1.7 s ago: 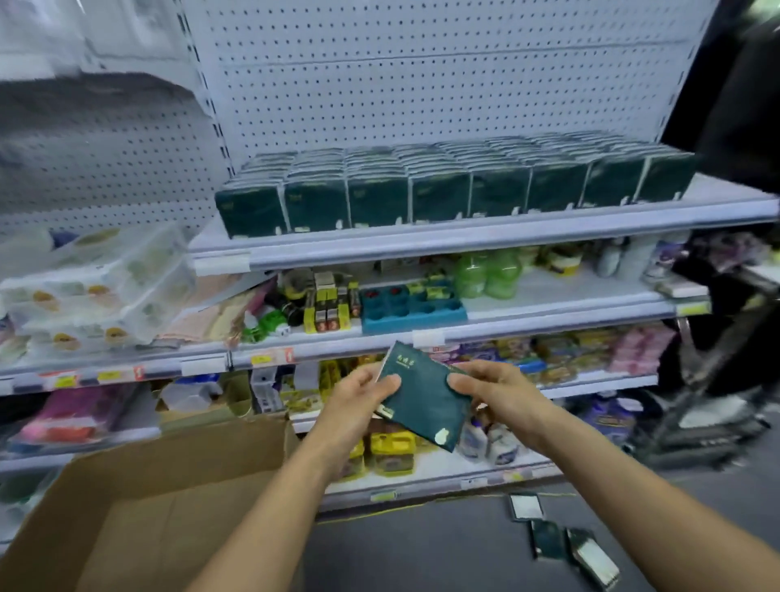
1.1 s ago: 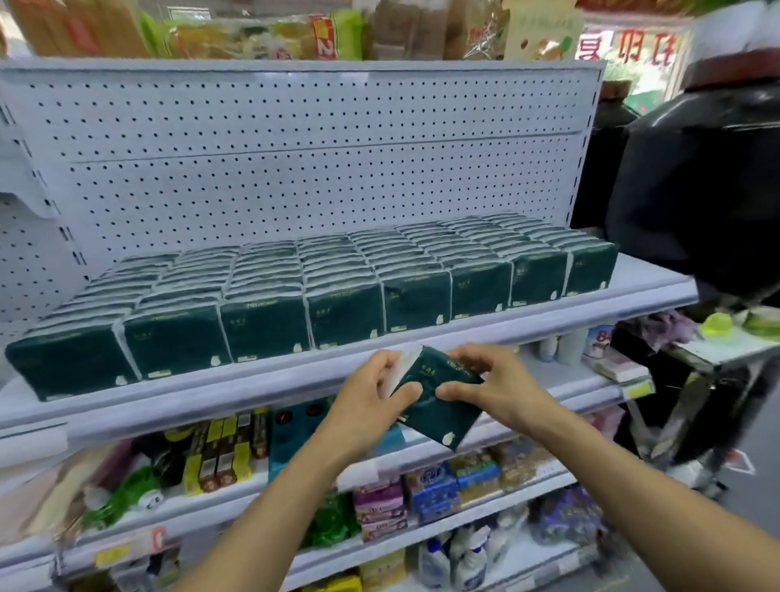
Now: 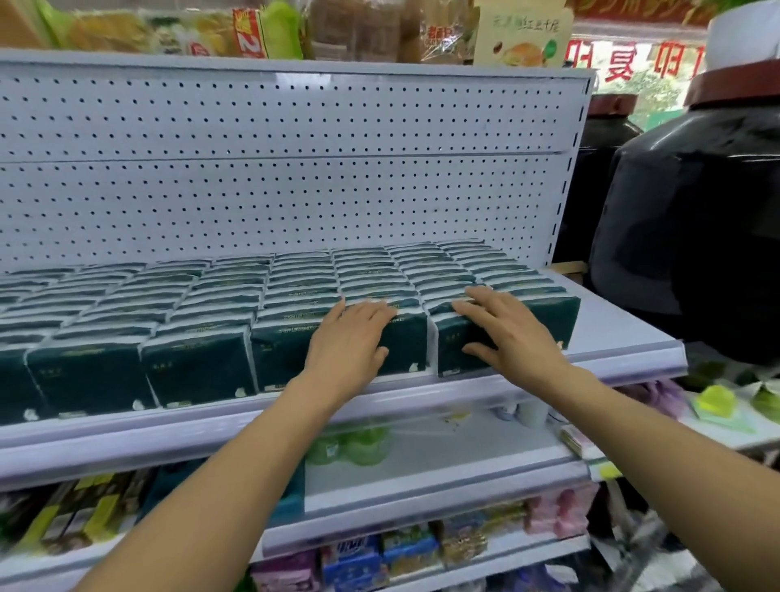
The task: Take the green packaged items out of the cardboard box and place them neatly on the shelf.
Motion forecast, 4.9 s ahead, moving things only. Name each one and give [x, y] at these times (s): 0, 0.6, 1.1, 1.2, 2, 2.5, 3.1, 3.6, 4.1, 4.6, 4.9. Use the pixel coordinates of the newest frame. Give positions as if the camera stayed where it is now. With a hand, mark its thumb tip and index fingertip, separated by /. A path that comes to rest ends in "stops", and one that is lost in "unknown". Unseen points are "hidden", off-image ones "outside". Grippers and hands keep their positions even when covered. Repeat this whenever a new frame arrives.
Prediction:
left hand: [389, 339]/[397, 296] [415, 344]/[405, 290] [420, 349]/[414, 298] [419, 352]/[414, 300] [452, 383]/[438, 326] outside/[499, 543] outside outside outside outside outside
right hand: [469, 352]/[459, 306] [466, 341]/[470, 285] [467, 350]/[464, 309] [456, 351]/[455, 302] [509, 371]/[509, 326] outside/[589, 560] outside outside outside outside outside

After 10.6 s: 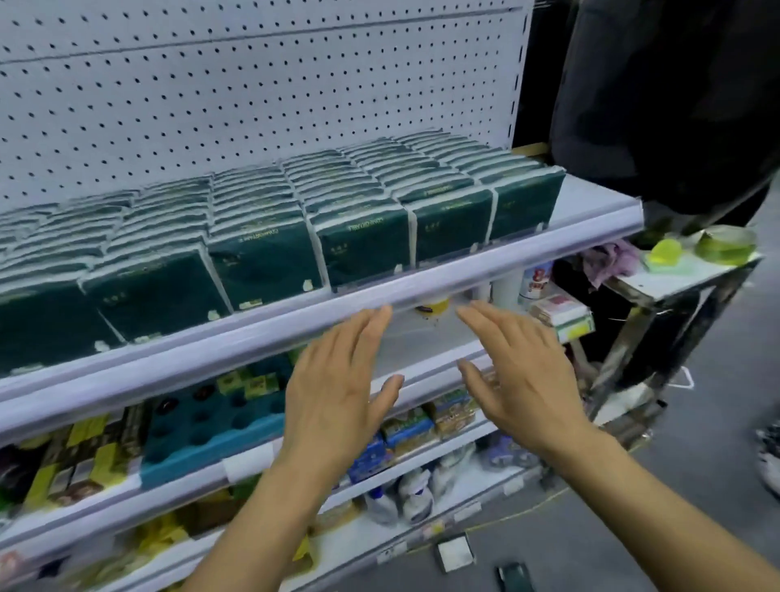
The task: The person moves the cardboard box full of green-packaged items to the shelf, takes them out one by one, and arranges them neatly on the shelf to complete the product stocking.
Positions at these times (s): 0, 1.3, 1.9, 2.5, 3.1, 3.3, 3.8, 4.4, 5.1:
dark green tissue pack: [516, 579] [516, 579] outside outside [541, 578] [534, 567] [465, 474] [269, 280] [268, 270]
dark green tissue pack: [456, 554] [456, 554] [465, 561] [476, 567] [471, 562] [450, 563] [317, 532] [178, 418] [149, 383]
left hand: [399, 378]/[381, 308] [463, 566]/[452, 568] [460, 571]/[441, 568] [466, 565]/[462, 560] outside/[460, 556] [441, 584]/[435, 560] [283, 474]/[271, 523] [133, 352]/[147, 368] [107, 318]/[126, 330]
right hand: [463, 359]/[463, 308] [533, 591]/[542, 580] outside/[536, 591] [522, 591]/outside [539, 578]/[538, 571] [527, 560]/[528, 554] [462, 480]/[462, 456] [258, 286]/[261, 245] [261, 299]/[241, 219]

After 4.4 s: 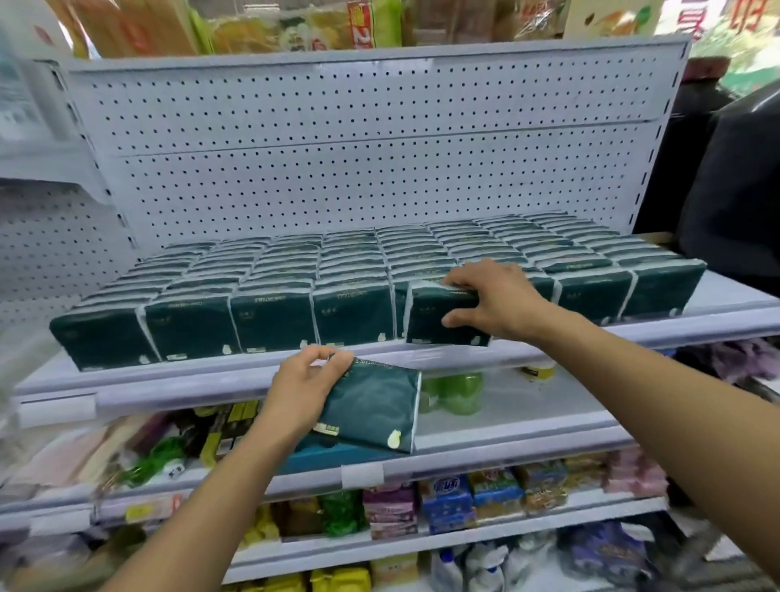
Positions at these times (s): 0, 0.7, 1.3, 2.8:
dark green tissue pack: [447, 314] [433, 306] [417, 303] [435, 310]
dark green tissue pack: [367, 404] [347, 376] [349, 366] [360, 317]
left hand: [351, 348]/[351, 362] [331, 321]/[336, 332] [319, 313]/[331, 328] [366, 329]/[365, 274]
right hand: [438, 317]/[440, 287] [418, 329]/[416, 265] [371, 304]/[365, 270] [411, 319]/[412, 266]

